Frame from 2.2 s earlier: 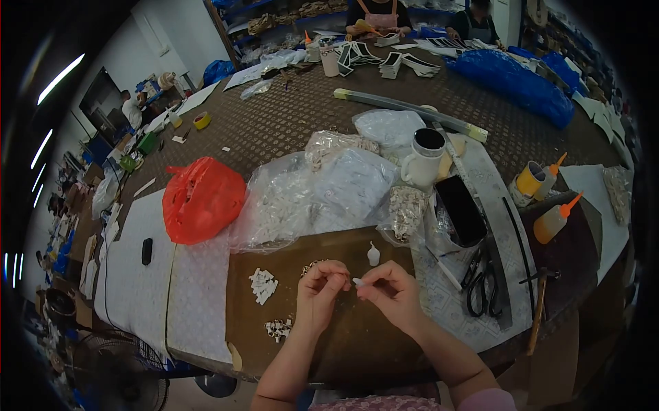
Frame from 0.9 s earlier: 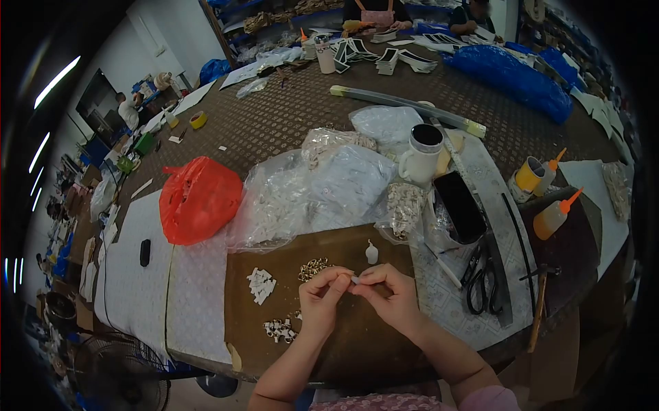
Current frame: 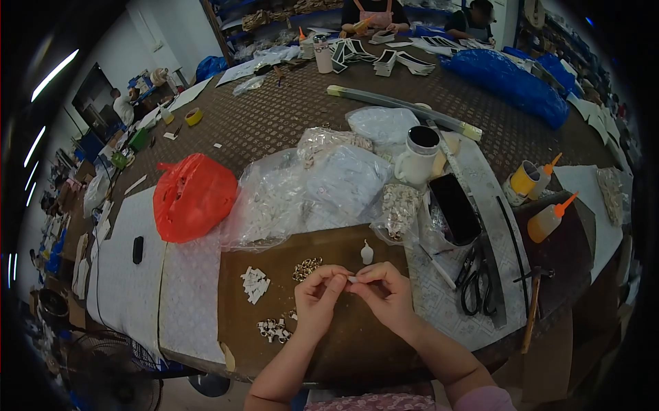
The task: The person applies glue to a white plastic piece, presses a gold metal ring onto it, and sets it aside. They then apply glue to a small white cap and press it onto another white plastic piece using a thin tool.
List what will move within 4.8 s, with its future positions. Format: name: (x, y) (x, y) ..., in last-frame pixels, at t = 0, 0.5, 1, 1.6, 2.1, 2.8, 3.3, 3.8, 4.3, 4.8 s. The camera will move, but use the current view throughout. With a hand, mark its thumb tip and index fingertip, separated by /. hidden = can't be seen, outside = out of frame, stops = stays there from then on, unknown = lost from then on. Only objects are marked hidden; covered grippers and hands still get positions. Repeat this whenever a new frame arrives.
left hand: (340, 278)/(345, 273) (342, 281)/(346, 277) (346, 279)/(353, 267) (346, 284)/(345, 274) (344, 282)/(345, 273) (347, 286)/(344, 276) (346, 286)/(344, 278) (352, 290)/(353, 279) (335, 280)/(346, 275) (347, 283)/(353, 277)

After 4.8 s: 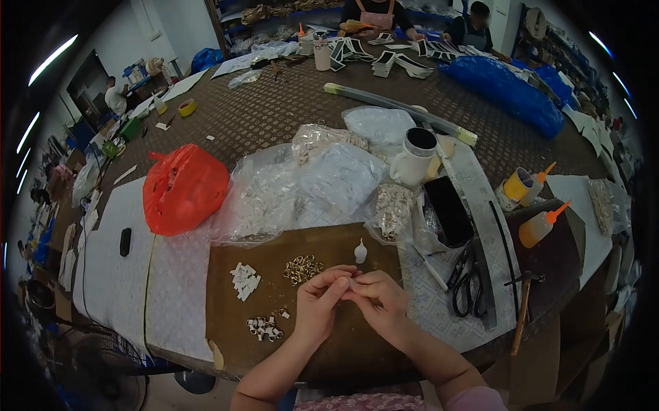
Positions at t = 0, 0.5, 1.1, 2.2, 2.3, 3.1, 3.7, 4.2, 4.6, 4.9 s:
small translucent white cap: (353, 284) (357, 277) (361, 269) (350, 277) (353, 274) (352, 279) (357, 283) (359, 283) (358, 274) (354, 280)
right hand: (346, 293)/(358, 288) (344, 295)/(352, 281) (351, 288)/(364, 278) (353, 287)/(360, 283) (355, 284)/(364, 280) (349, 287)/(351, 274) (349, 287)/(354, 279) (349, 292)/(355, 280) (352, 287)/(359, 274) (348, 285)/(353, 270)

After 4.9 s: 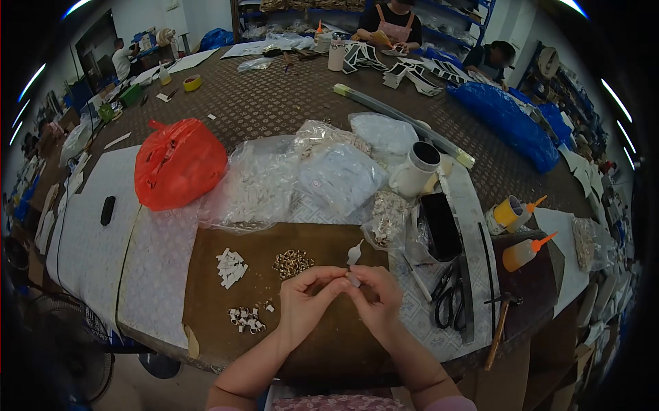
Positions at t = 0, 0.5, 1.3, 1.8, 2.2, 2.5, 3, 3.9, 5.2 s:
right hand: (345, 284)/(354, 269) (342, 291)/(346, 276) (344, 294)/(353, 283) (353, 285)/(361, 280) (348, 285)/(358, 281) (343, 288)/(353, 281) (343, 287)/(351, 279) (342, 292)/(354, 278) (358, 281)/(361, 276)

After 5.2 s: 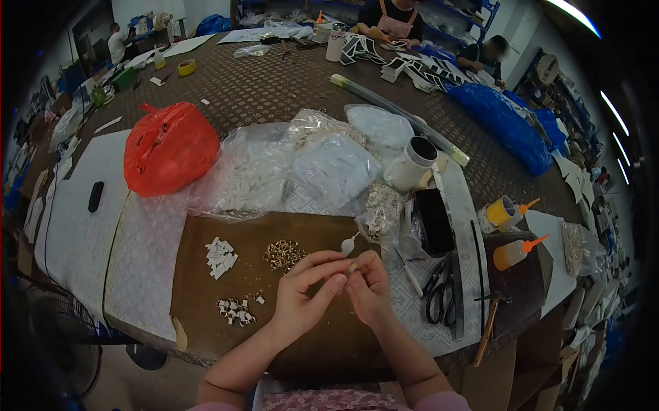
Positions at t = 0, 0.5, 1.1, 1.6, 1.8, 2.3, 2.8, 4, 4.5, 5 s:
small translucent white cap: (353, 268) (357, 264) (355, 260) (345, 269) (343, 270) (343, 267) (342, 268) (417, 254) (392, 267) (387, 269)
left hand: (339, 278)/(346, 265) (345, 282)/(354, 264) (336, 270)/(343, 260) (336, 273)/(338, 265) (333, 270)/(334, 263) (334, 269)/(336, 263) (331, 266)/(335, 251) (377, 290)/(385, 273) (374, 288)/(378, 284) (373, 289)/(376, 287)
right hand: (354, 274)/(357, 269) (355, 269)/(364, 265) (353, 269)/(363, 264) (341, 280)/(354, 273) (342, 280)/(351, 273) (344, 276)/(352, 271) (353, 268)/(346, 266) (416, 259)/(418, 246) (393, 273)/(393, 260) (388, 274)/(387, 263)

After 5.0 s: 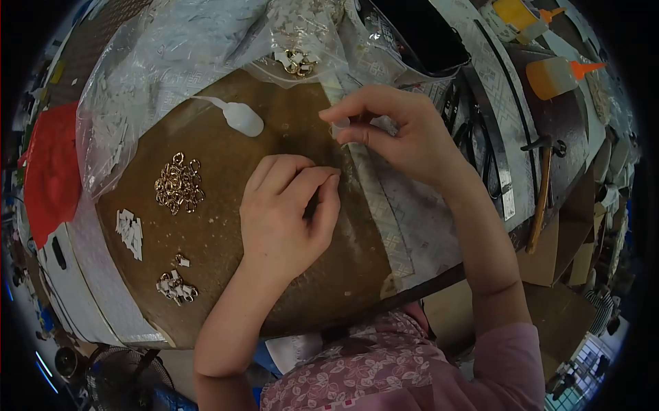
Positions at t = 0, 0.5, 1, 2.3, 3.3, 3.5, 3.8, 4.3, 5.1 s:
small white glue bottle with thin nozzle: (241, 118) (241, 118) (241, 118) (241, 118) (241, 118) (241, 118) (241, 118) (241, 118) (291, 212)
left hand: (326, 180)/(331, 174) (325, 177)/(330, 171) (329, 180)/(327, 175) (298, 163)/(291, 147) (299, 166)/(297, 155) (300, 168)/(297, 156) (301, 168)/(298, 157) (260, 155)/(202, 138) (292, 263)/(278, 211)
right hand: (346, 136)/(333, 115) (344, 136)/(329, 122) (341, 142)/(330, 129) (339, 163)/(327, 111) (332, 150)/(329, 125) (331, 148)/(333, 128) (333, 149)/(333, 131) (354, 108)/(358, 79) (253, 213)/(219, 174)

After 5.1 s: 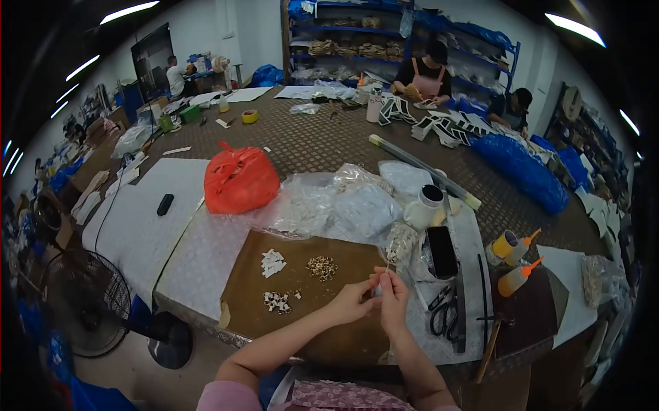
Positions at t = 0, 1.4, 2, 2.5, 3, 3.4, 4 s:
left hand: (375, 299)/(379, 285) (296, 200)/(299, 202) (307, 215)/(311, 207) (308, 220)/(311, 216) (309, 224)/(312, 217) (308, 224)/(310, 217) (299, 215)/(305, 205)
right hand: (385, 275)/(379, 267) (302, 213)/(304, 221) (317, 216)/(320, 219) (314, 217)/(318, 219) (320, 222)/(323, 223) (323, 223)/(327, 225) (328, 222)/(332, 224)

